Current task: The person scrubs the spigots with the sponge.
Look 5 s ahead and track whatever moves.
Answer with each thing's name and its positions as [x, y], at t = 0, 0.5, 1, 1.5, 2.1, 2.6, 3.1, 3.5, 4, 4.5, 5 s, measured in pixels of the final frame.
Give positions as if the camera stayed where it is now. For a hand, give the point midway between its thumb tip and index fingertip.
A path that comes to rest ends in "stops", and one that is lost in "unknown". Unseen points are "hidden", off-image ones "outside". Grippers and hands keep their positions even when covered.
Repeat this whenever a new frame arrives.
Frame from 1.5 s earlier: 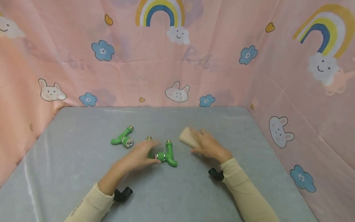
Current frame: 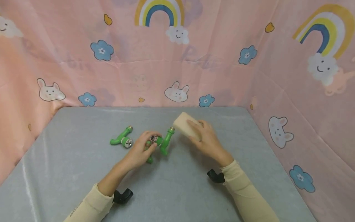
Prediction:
cream sponge: [188, 126] [186, 129] [177, 133] [179, 129] [183, 127] [186, 128] [180, 132] [172, 132] [180, 127] [174, 132] [182, 125]
green spigot: [163, 142] [159, 142] [156, 141] [155, 139] [156, 137] [158, 137] [158, 138] [158, 140] [160, 140] [156, 139] [160, 138]
left hand: [165, 140] [165, 139] [162, 136] [160, 132] [162, 135] [164, 137] [161, 134] [164, 136] stops
right hand: [192, 129] [190, 130] [183, 134] [186, 130] [188, 128] [190, 129] [186, 133] [181, 134] [185, 131] [181, 135] [188, 129]

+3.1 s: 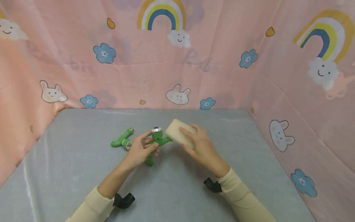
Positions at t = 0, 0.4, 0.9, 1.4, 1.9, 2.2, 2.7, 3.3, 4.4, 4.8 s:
cream sponge: [181, 134] [173, 134] [181, 130] [175, 135] [183, 128] [174, 136] [184, 132] [178, 138] [179, 131] [184, 133]
left hand: [162, 136] [165, 139] [164, 140] [165, 139] [165, 139] [165, 138] [164, 139] [164, 140] [164, 140] [166, 145]

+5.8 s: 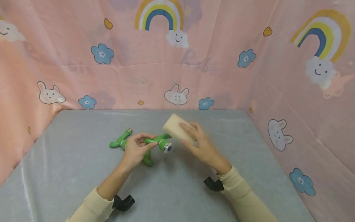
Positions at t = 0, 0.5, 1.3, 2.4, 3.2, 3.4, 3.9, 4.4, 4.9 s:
cream sponge: [179, 129] [182, 130] [184, 127] [171, 133] [172, 136] [178, 134] [177, 136] [185, 131] [180, 132]
green spigot: [161, 141] [153, 135] [147, 131] [156, 144] [152, 138] [155, 137] [157, 140] [159, 139] [162, 143]
left hand: [161, 141] [151, 135] [149, 131] [160, 137] [162, 137] [162, 137] [165, 141] [162, 139] [166, 143]
right hand: [186, 132] [187, 133] [189, 130] [177, 137] [181, 137] [184, 136] [184, 138] [190, 135] [187, 136]

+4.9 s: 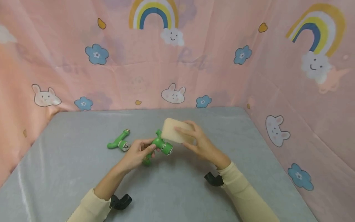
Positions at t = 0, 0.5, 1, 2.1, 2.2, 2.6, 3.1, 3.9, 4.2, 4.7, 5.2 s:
cream sponge: [177, 131] [171, 136] [179, 128] [169, 139] [170, 139] [179, 133] [173, 140] [186, 135] [175, 133] [181, 127] [182, 132]
green spigot: [160, 143] [162, 148] [157, 140] [152, 146] [151, 142] [155, 139] [155, 139] [156, 136] [159, 142] [165, 145] [167, 150]
left hand: [164, 142] [165, 145] [159, 143] [160, 143] [160, 143] [158, 143] [159, 143] [157, 141] [161, 145] [164, 149] [166, 152]
right hand: [184, 135] [179, 139] [185, 134] [177, 141] [177, 142] [186, 136] [180, 141] [191, 135] [182, 136] [186, 132] [187, 133]

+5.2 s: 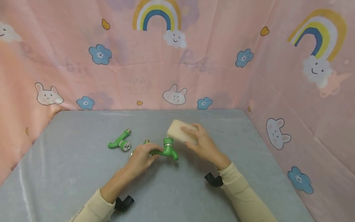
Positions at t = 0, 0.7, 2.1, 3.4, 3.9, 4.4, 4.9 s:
green spigot: [168, 150] [162, 137] [151, 133] [157, 143] [165, 152] stops
left hand: [167, 153] [163, 140] [158, 139] [163, 147] [167, 152] [167, 152] [165, 148]

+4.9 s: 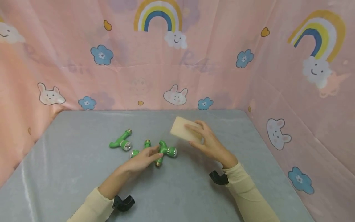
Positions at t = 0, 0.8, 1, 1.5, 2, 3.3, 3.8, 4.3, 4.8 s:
cream sponge: [186, 130] [185, 131] [185, 131] [184, 133] [167, 140] [183, 133] [173, 139] [180, 139] [178, 136]
green spigot: [143, 152] [143, 152] [143, 152] [142, 150] [146, 142] [145, 141] [149, 146] [150, 145] [152, 145]
left hand: [166, 148] [145, 141] [144, 148] [146, 147] [153, 133] [150, 130] [155, 135] [156, 136] [159, 137]
right hand: [192, 133] [191, 134] [191, 134] [189, 135] [174, 144] [188, 136] [181, 140] [186, 140] [185, 139]

